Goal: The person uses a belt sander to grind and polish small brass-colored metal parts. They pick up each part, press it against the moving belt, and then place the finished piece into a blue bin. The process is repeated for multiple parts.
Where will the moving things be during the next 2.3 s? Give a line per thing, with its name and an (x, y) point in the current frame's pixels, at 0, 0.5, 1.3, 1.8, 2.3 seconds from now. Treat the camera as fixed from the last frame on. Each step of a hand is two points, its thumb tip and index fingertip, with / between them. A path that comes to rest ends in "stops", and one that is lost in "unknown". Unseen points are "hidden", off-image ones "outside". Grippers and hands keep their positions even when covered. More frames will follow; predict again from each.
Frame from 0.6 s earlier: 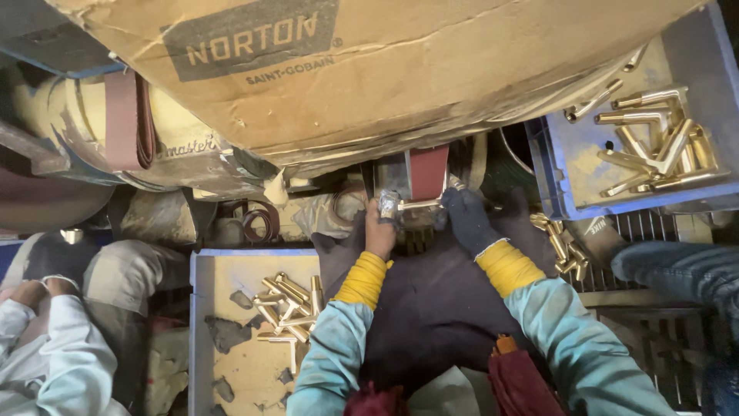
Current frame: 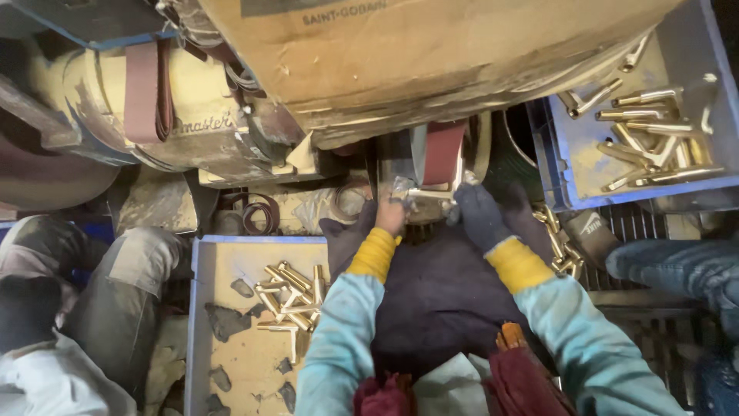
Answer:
L-shaped brass handle: (432, 194) (444, 197) (453, 192) (453, 191) (465, 218)
left hand: (407, 192)/(409, 188) (422, 210)/(424, 198) (435, 200)/(440, 199) (435, 198)/(436, 193) (433, 229)/(434, 209)
right hand: (460, 192)/(454, 196) (463, 201)/(459, 205) (472, 182)/(469, 183) (472, 192)/(467, 195) (471, 230)/(472, 216)

